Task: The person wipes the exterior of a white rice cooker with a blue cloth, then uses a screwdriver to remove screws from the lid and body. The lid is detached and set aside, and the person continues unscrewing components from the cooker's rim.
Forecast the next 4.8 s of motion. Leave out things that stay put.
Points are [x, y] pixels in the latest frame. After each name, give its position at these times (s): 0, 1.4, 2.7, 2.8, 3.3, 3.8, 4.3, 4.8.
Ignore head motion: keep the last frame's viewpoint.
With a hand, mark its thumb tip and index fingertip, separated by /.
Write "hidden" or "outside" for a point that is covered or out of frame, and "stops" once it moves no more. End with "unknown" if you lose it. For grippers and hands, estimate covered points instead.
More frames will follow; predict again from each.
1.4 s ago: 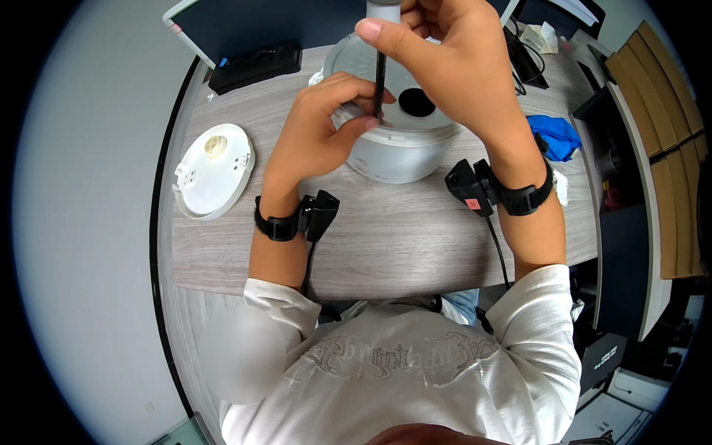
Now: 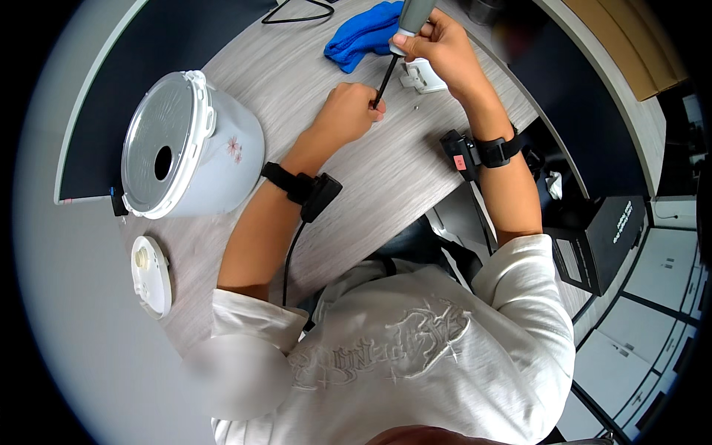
gray-handled screwdriver: [402, 40] [215, 136] [173, 68] [161, 60] [146, 79] [140, 102] [136, 106] [133, 110]
white rice cooker body: [191, 147] [191, 147] [201, 127] [202, 125] [201, 125] [196, 132] stops
left hand: [380, 115]/[376, 112] [256, 233]/[248, 215] [229, 161]/[189, 136] [234, 154]/[192, 127] [225, 152]/[198, 124] [198, 150]/[191, 124] [184, 120]/[192, 107] [195, 124]/[196, 108]
right hand: [389, 39]/[394, 20] [220, 174]/[198, 139] [150, 62]/[157, 44] [132, 51]/[142, 29] [115, 68]/[121, 39] [115, 103]/[111, 76] [107, 98]/[103, 74] [94, 104]/[97, 65]

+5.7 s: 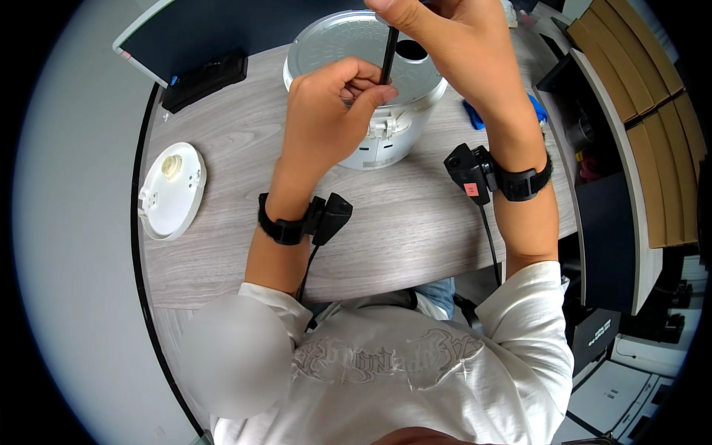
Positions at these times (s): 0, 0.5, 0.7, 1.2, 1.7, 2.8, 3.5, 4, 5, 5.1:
gray-handled screwdriver: [393, 33] [386, 39] [388, 34] [396, 36] [395, 36] [455, 38] [550, 129] [552, 134] [366, 95] [355, 100]
left hand: [388, 90]/[385, 80] [384, 94]/[384, 80] [385, 90]/[387, 75] [386, 89]/[386, 76] [382, 94]/[384, 79] [391, 102]/[404, 83] [476, 177]/[476, 174] [485, 176]/[484, 174] [323, 152]/[325, 135] [300, 129]/[298, 102]
right hand: [367, 3]/outside [362, 3]/outside [368, 2]/outside outside outside outside [555, 121]/[560, 110] [553, 129]/[564, 119] [352, 126]/[371, 85] [340, 128]/[358, 87]

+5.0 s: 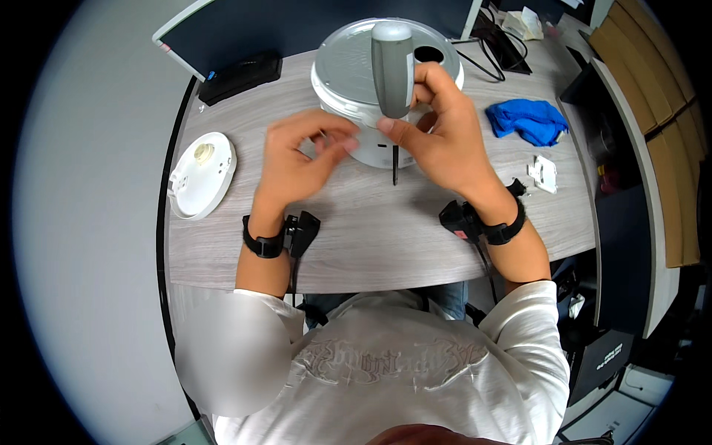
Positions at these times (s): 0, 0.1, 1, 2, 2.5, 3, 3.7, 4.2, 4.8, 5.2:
gray-handled screwdriver: [394, 98] [384, 102] [465, 63] [421, 32] [409, 33] [414, 44] [411, 43] [404, 33] [414, 33] [405, 48]
left hand: [352, 149]/[355, 133] [333, 126]/[333, 101] [404, 134]/[394, 102] [403, 91]/[406, 88] [404, 83]/[417, 75] [410, 82]/[412, 80] [405, 86]/[408, 82] [409, 87]/[412, 81] [407, 90]/[409, 83] [407, 92]/[402, 82]
right hand: [380, 124]/[398, 89] [369, 126]/[387, 91] [449, 66]/[457, 36] outside [409, 13]/outside [397, 17]/outside [397, 17]/outside [409, 15]/outside [411, 10]/outside [394, 26]/[396, 2]

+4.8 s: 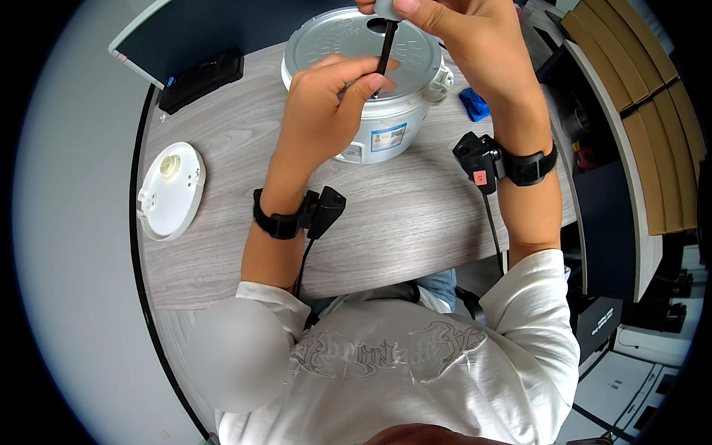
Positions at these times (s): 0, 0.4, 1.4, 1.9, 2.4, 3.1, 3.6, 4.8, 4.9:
gray-handled screwdriver: [392, 22] [380, 39] [388, 23] [411, 20] [519, 83] [552, 144] [554, 144] [388, 94] [408, 91]
left hand: [384, 81]/[386, 71] [385, 82]/[377, 70] [371, 97]/[385, 69] [377, 86]/[385, 60] [436, 152]/[449, 128] [485, 183]/[484, 181] [490, 183]/[490, 177] [310, 112]/[298, 66] [318, 118]/[311, 77]
right hand: outside [365, 13]/outside outside outside [526, 75]/[536, 57] [548, 137]/[560, 128] [552, 138]/[564, 130] [365, 119]/[374, 81] [383, 113]/[388, 76]

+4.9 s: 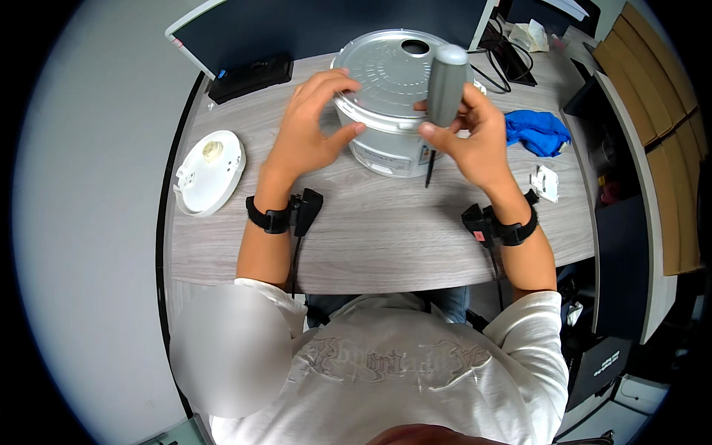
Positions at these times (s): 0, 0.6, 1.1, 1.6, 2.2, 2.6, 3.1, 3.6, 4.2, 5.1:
gray-handled screwdriver: [442, 109] [500, 73] [460, 44] [443, 51] [438, 46] [435, 54] [442, 65] [441, 56] [442, 60] [451, 53]
left hand: [360, 125]/[359, 87] [429, 150]/[424, 118] [420, 114]/[426, 108] [420, 116]/[422, 112] [426, 107]/[429, 101] [427, 109]/[430, 99] [430, 117]/[428, 100] [428, 114]/[423, 105] [424, 119]/[426, 108] [424, 124]/[429, 102]
right hand: [418, 126]/[426, 95] [492, 55]/[498, 35] [453, 15]/outside [428, 22]/outside [442, 25]/outside [423, 28]/outside [418, 38]/outside [421, 26]/outside [420, 27]/outside [453, 20]/outside

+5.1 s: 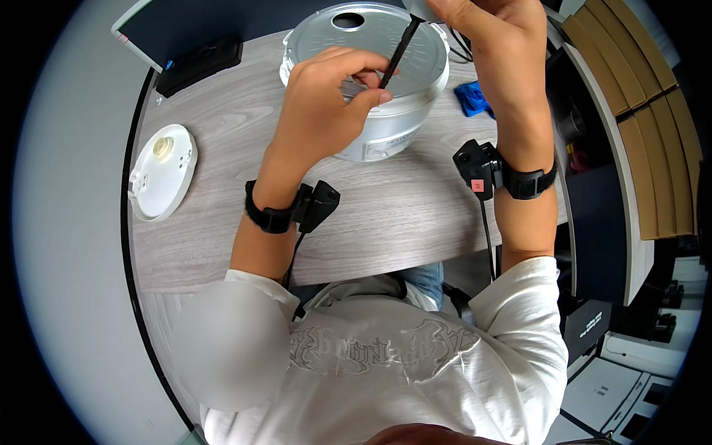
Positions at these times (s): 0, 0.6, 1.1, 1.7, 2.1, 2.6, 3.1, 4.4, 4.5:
gray-handled screwdriver: [417, 16] [432, 20] [548, 103] [546, 137] [546, 137] [509, 110] [398, 88] [438, 16] [435, 15]
left hand: [385, 95]/[391, 71] [391, 94]/[394, 73] [456, 184]/[476, 170] [487, 191]/[492, 186] [487, 194]/[493, 185] [448, 196]/[459, 187] [310, 99]/[300, 35] [395, 141]/[387, 88] [396, 141]/[387, 89]
right hand: outside outside [558, 93]/[566, 72] [551, 128]/[561, 112] [553, 128]/[562, 112] [500, 99]/[507, 78] [382, 114]/[386, 74] outside outside

